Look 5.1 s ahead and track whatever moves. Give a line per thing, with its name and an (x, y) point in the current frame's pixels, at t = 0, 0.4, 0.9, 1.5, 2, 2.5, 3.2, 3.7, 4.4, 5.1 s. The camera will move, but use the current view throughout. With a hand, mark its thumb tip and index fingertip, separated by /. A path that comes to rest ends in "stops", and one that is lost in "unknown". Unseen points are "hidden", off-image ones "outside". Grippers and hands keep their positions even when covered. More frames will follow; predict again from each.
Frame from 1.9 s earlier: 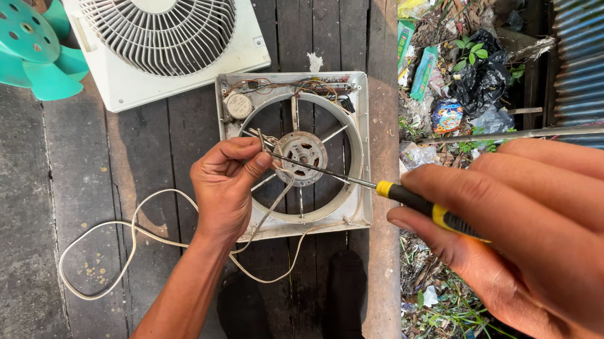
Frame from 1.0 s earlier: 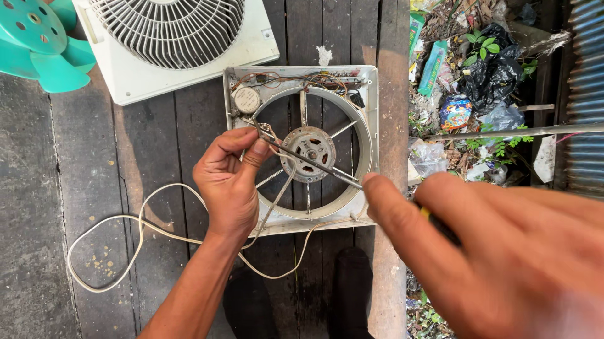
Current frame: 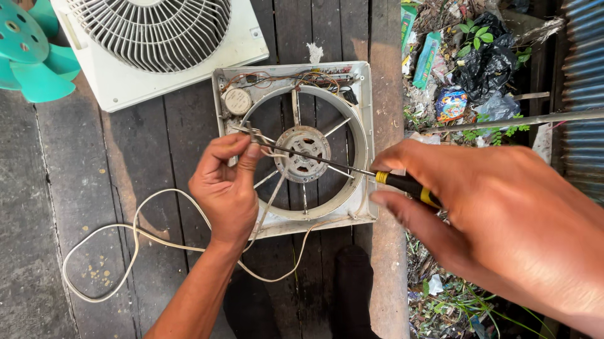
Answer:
yellow and black screwdriver: (370, 174) (376, 177) (350, 126) (335, 141) (352, 134) (353, 114) (233, 212) (157, 156) (152, 168) (152, 168)
white power cord with metal plug pins: (258, 139) (262, 141) (285, 175) (286, 188) (303, 179) (273, 167) outside (8, 312) (175, 229) (227, 198)
left hand: (256, 145)/(251, 142) (259, 148)/(254, 145) (274, 191)/(273, 165) (269, 197)/(275, 177) (292, 201)/(285, 162) (275, 202)/(276, 180) outside (49, 325)/(34, 313) (192, 250)/(180, 243) (181, 223)/(179, 211)
right hand: (386, 207)/(385, 171) (404, 195)/(399, 176) (338, 169)/(322, 163) (311, 189)/(306, 181) (324, 179)/(322, 168) (353, 137)/(319, 140) (215, 213)/(224, 206) (154, 173)/(158, 160) (195, 258)/(192, 236) (244, 216)/(237, 209)

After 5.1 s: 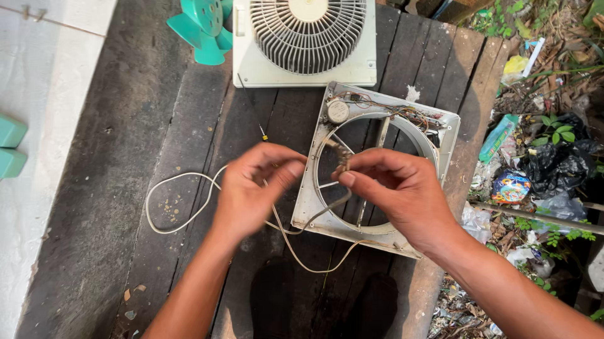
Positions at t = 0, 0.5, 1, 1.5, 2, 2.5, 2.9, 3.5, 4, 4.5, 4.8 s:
white power cord with metal plug pins: (343, 162) (382, 181) (364, 190) (364, 194) (367, 201) (406, 197) (405, 185) (449, 188) (434, 165) (422, 171) (423, 169)
black plastic plug housing: hidden (288, 155) (322, 160) (348, 176) (351, 175) (382, 173) (396, 164) (347, 135) (346, 168) (363, 176) (343, 151)
left hand: (295, 170)/(297, 161) (290, 162)/(283, 150) (334, 172)/(335, 153) (359, 185)/(369, 169) (362, 184)/(367, 172) (385, 182)/(394, 165) (400, 174)/(405, 158) (358, 143)/(360, 136) (354, 170)/(356, 167) (372, 178)/(372, 171) (352, 156)/(354, 146)
right hand: (353, 180)/(347, 173) (385, 203)/(382, 189) (375, 209)/(374, 197) (376, 210)/(371, 188) (381, 213)/(377, 192) (425, 193)/(414, 183) (433, 171)/(426, 167) (449, 162)/(441, 157) (479, 179)/(473, 173) (411, 168)/(410, 180) (414, 171)/(410, 174)

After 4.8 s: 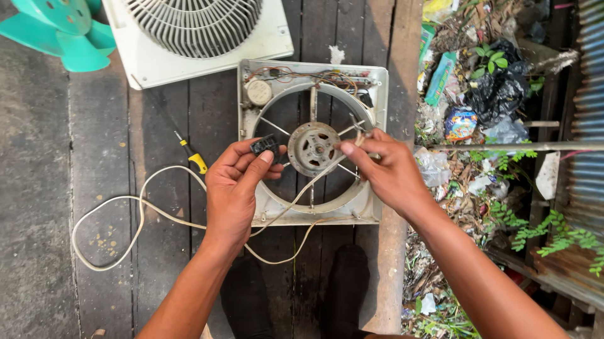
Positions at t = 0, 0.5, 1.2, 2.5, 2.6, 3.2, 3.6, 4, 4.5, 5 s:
white power cord with metal plug pins: (356, 143) (312, 194) (320, 202) (307, 228) (306, 229) (310, 233) (309, 233) (311, 237) (307, 229) (312, 222)
black plastic plug housing: (265, 146) (303, 165) (298, 187) (299, 209) (299, 209) (302, 218) (303, 222) (301, 212) (304, 203) (304, 202)
left hand: (268, 155)/(271, 142) (299, 180)/(300, 148) (298, 218)/(315, 202) (293, 238)/(296, 223) (296, 240)/(294, 223) (304, 254)/(276, 201) (302, 246)/(290, 201) (284, 229)/(286, 186) (294, 223)/(295, 192) (295, 220)/(300, 194)
right hand: (345, 150)/(343, 153) (316, 216)/(304, 217) (328, 224)/(320, 189) (344, 209)/(338, 202) (339, 210)/(337, 203) (331, 213)/(329, 203) (340, 225)/(330, 213) (352, 215)/(340, 204) (346, 203)/(332, 189) (340, 191)/(327, 180)

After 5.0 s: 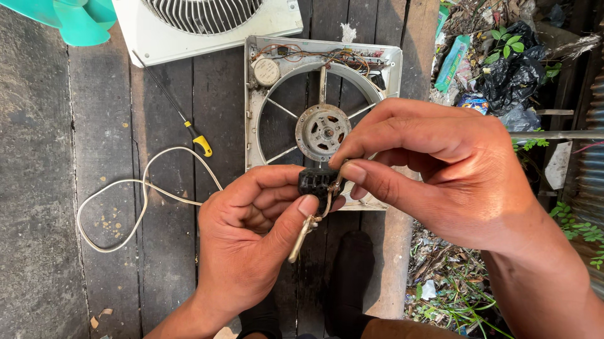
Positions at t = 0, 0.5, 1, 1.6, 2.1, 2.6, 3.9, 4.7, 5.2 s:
white power cord with metal plug pins: (326, 203) (324, 172) (335, 128) (332, 132) (331, 136) (328, 142) (327, 139) (329, 139) (332, 142)
black plastic plug housing: (317, 182) (316, 148) (326, 120) (323, 125) (322, 127) (320, 133) (323, 130) (323, 130) (326, 135)
left hand: (307, 200)/(313, 173) (322, 161)/(315, 138) (330, 130)/(330, 117) (327, 133)/(328, 120) (329, 132)/(330, 124) (331, 137)/(329, 126) (320, 136)/(327, 124) (319, 140)/(324, 124) (323, 143)/(327, 126)
right hand: (358, 170)/(344, 158) (346, 141)/(338, 129) (344, 112)/(336, 109) (337, 114)/(331, 113) (338, 119)/(329, 119) (333, 121)/(328, 126) (341, 126)/(336, 121) stops

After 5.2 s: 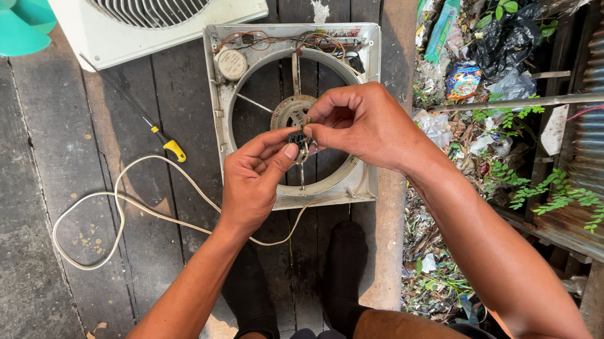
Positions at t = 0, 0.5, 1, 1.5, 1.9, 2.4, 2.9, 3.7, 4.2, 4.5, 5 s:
white power cord with metal plug pins: (305, 147) (297, 149) (300, 139) (304, 152) (299, 169) (300, 165) (302, 169) (312, 165) (309, 169) (310, 168) (316, 167)
black plastic plug housing: (297, 140) (291, 134) (285, 129) (284, 128) (283, 136) (293, 142) (293, 148) (297, 159) (289, 158) (290, 154) (274, 143)
left hand: (294, 150)/(299, 129) (288, 143)/(290, 125) (279, 136)/(281, 121) (281, 134)/(282, 124) (290, 145)/(288, 131) (293, 153)/(293, 135) (293, 157)/(292, 139) (293, 174)/(294, 150) (286, 171)/(290, 150) (289, 168)/(288, 140) (297, 170)/(302, 156)
right hand: (310, 129)/(310, 124) (306, 136)/(299, 123) (315, 126)/(310, 120) (314, 138)/(305, 130) (300, 159)/(285, 138) (312, 164)/(307, 155) (314, 150)/(308, 143) (320, 141)/(318, 133) (315, 149)/(313, 143) (322, 151)/(318, 145) (334, 144)/(331, 135)

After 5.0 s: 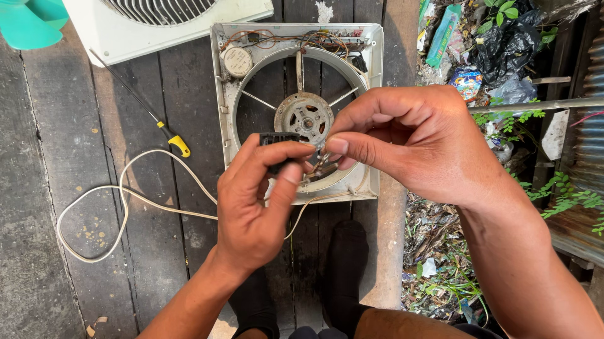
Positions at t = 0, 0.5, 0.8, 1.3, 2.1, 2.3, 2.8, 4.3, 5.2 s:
white power cord with metal plug pins: (320, 165) (311, 156) (303, 154) (311, 181) (325, 172) (327, 175) (323, 168) (313, 171) (314, 171)
black plastic plug housing: (279, 140) (280, 148) (272, 144) (284, 138) (311, 159) (313, 161) (308, 156) (301, 155) (297, 156)
left hand: (302, 167)/(307, 153) (309, 172)/(310, 156) (299, 161)/(305, 143) (283, 158)/(295, 126) (312, 179)/(313, 148) (313, 181)/(317, 153) (311, 176)/(308, 148) (301, 166)/(301, 147) (300, 167)/(302, 146)
right hand: (338, 143)/(335, 133) (344, 125)/(335, 118) (330, 146)/(320, 126) (330, 165)/(315, 146) (336, 141)/(335, 134) (334, 141)/(332, 136) (324, 137)/(321, 132) (329, 149)/(323, 135) (323, 143)/(317, 131)

